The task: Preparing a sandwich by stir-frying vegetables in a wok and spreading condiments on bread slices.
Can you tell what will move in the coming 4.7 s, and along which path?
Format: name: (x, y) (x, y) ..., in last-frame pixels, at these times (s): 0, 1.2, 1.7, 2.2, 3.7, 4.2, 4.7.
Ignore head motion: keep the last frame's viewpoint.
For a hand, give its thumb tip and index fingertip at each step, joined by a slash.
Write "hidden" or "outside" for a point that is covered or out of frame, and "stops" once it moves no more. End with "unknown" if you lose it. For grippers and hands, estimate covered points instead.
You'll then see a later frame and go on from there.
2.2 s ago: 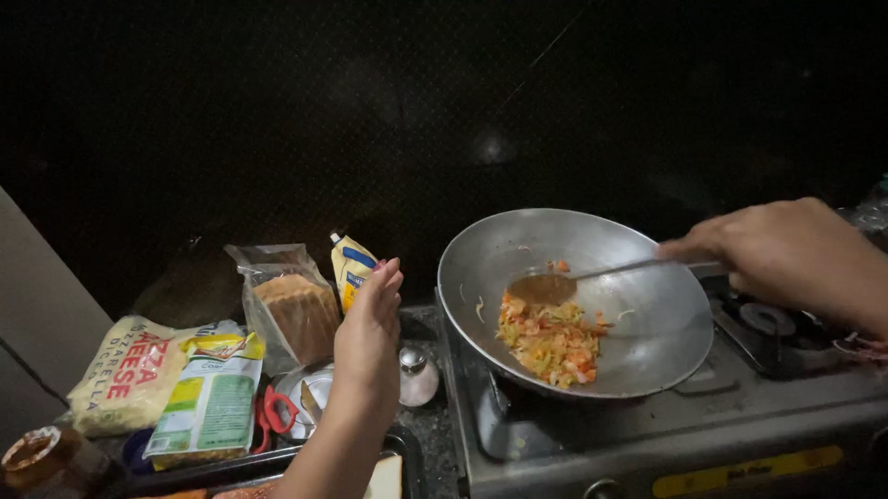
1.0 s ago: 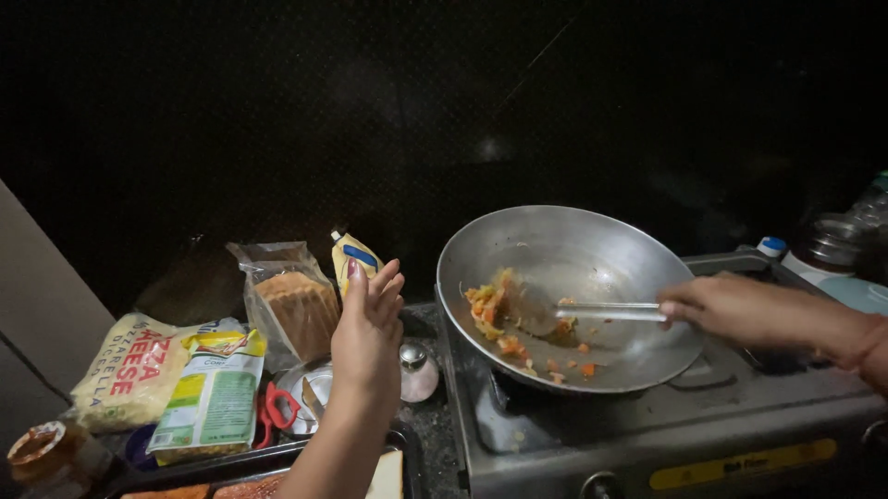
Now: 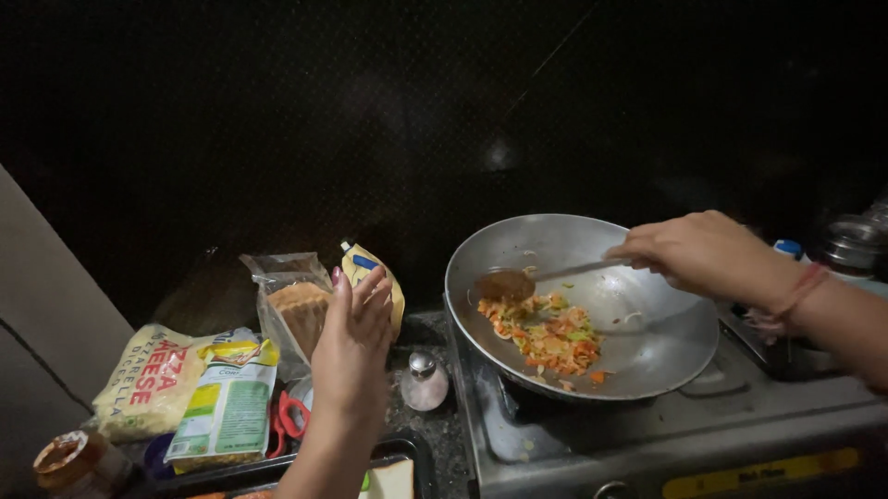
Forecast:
metal slotted spoon: (555, 273) (605, 331) (592, 293) (632, 260) (625, 317) (594, 265) (654, 278)
left hand: (333, 281)/(380, 273) (319, 292)/(366, 282) (321, 290)/(368, 279) (326, 292)/(373, 279) (327, 298)/(372, 284) stops
right hand: (654, 261)/(611, 256) (690, 325)/(690, 318) (664, 299)/(673, 302) (700, 275)/(705, 263) (712, 314)/(710, 299) (664, 292)/(668, 301) (727, 287)/(734, 274)

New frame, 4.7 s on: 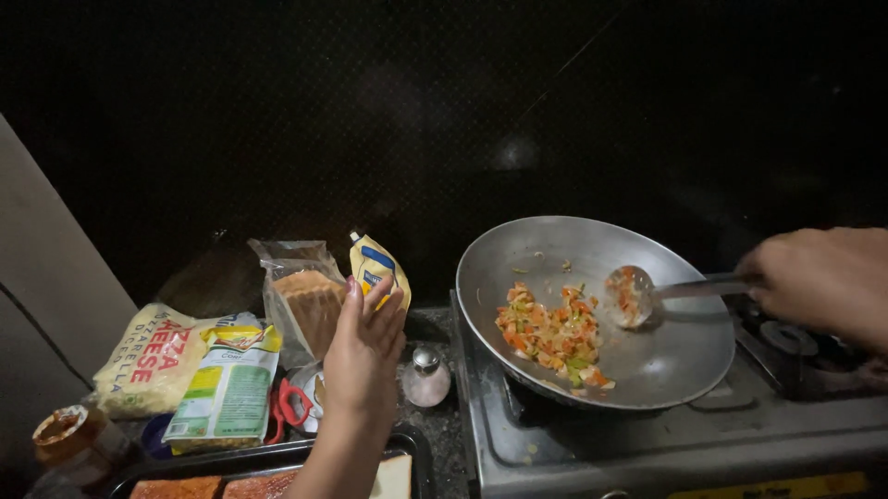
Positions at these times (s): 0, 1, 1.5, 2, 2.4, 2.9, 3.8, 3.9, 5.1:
metal slotted spoon: (673, 291) (685, 344) (648, 294) (605, 286) (623, 334) (591, 254) (628, 330) (622, 279) (621, 305)
right hand: (750, 305)/(757, 292) (821, 293)/(773, 297) (746, 298)/(739, 283) (676, 300)/(682, 316) (708, 338)/(706, 329) (676, 264)/(656, 249) (748, 314)/(721, 310) (728, 298)/(710, 281) (729, 311)/(696, 296)

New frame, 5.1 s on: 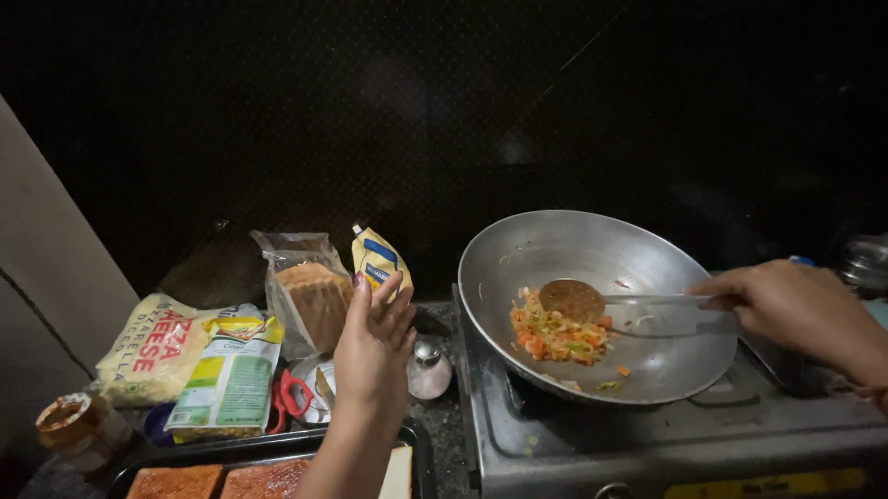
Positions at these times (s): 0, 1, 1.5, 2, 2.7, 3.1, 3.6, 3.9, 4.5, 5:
metal slotted spoon: (624, 299) (604, 267) (557, 265) (704, 316) (683, 258) (649, 337) (620, 269) (629, 318) (570, 265) (701, 315)
right hand: (733, 306)/(700, 291) (702, 287)/(670, 268) (655, 272)/(619, 257) (812, 273)/(794, 276) (792, 260)/(756, 254) (744, 345)/(725, 329) (686, 296)/(684, 302) (714, 318)/(713, 310) (660, 256)/(624, 255) (799, 258)/(760, 264)

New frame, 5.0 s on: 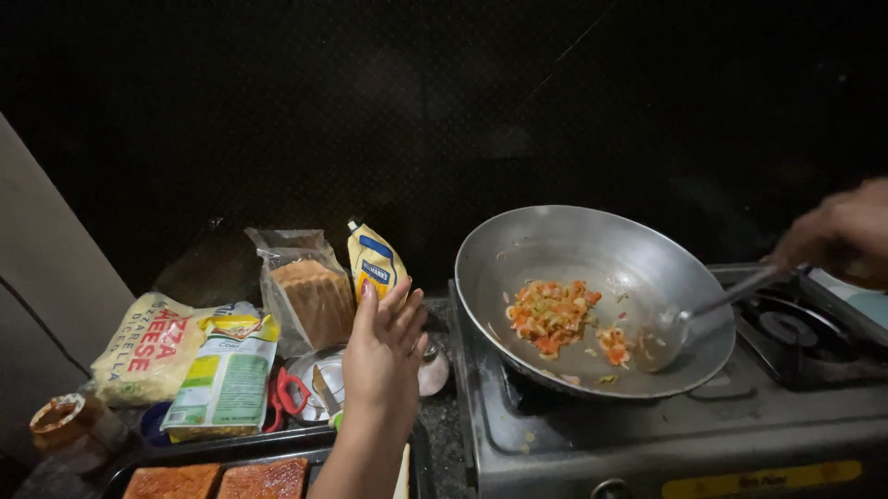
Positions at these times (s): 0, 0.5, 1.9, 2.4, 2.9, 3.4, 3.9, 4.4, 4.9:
metal slotted spoon: (701, 312) (569, 302) (609, 271) (682, 296) (582, 302) (666, 326) (624, 304) (605, 292) (613, 303)
right hand: (800, 255)/(760, 261) (660, 303)/(645, 289) (676, 293)/(683, 307) (756, 303)/(763, 295) (691, 286)/(636, 282) (820, 290)/(757, 294) (754, 291)/(711, 286) (708, 285)/(679, 282) (729, 298)/(697, 287)

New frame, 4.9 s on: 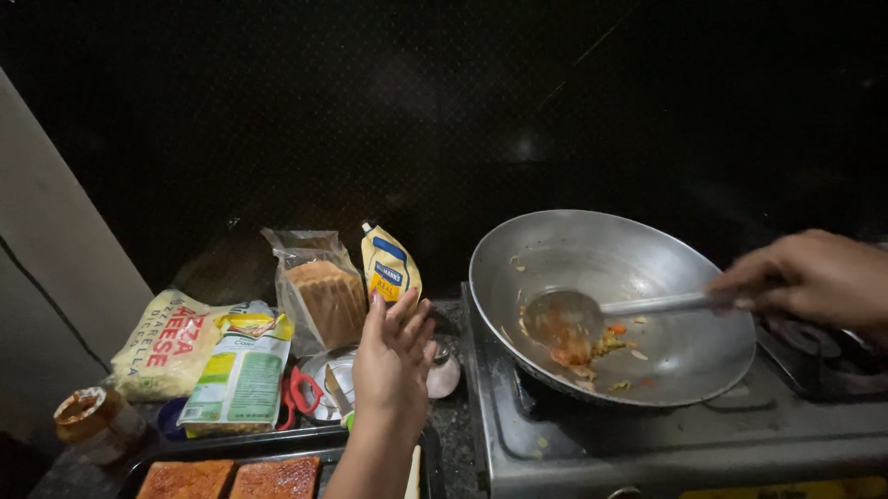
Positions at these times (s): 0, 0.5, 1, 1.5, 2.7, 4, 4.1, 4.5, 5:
metal slotted spoon: (622, 308) (605, 296) (632, 297) (613, 253) (656, 306) (514, 234) (417, 252) (405, 315) (398, 280)
left hand: (371, 302)/(414, 292) (374, 301)/(414, 293) (374, 301)/(417, 291) (373, 302)/(416, 292) (377, 300)/(420, 291) (221, 295)/(288, 281) (202, 290)/(268, 280) (183, 283)/(235, 276) (185, 305)/(227, 302)
right hand: (741, 306)/(708, 294) (710, 311)/(683, 292) (749, 303)/(712, 288) (710, 273)/(679, 253) (776, 315)/(750, 301) (612, 293)/(615, 275) (528, 311)/(520, 288) (459, 355)/(457, 335) (458, 323)/(464, 296)

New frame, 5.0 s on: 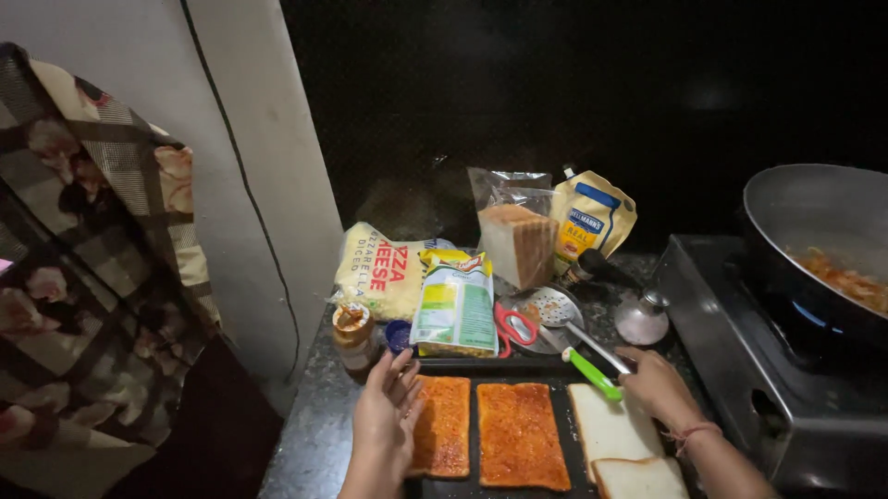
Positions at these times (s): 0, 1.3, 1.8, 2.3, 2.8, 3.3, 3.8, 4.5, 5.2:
metal slotted spoon: (579, 334) (535, 441) stops
Hellmann's mayonnaise pouch: (590, 222) (590, 222) (539, 330) (563, 284) outside outside outside outside outside
left hand: (383, 358)/(408, 352) (453, 324)/(460, 322) (437, 427)/(441, 420) (493, 417)/(480, 394) outside/(552, 494) outside outside outside outside
right hand: (624, 379)/(622, 349) (569, 306)/(597, 274) (583, 294)/(582, 288) (642, 214)/(627, 202) (579, 369)/(585, 325) outside outside outside outside

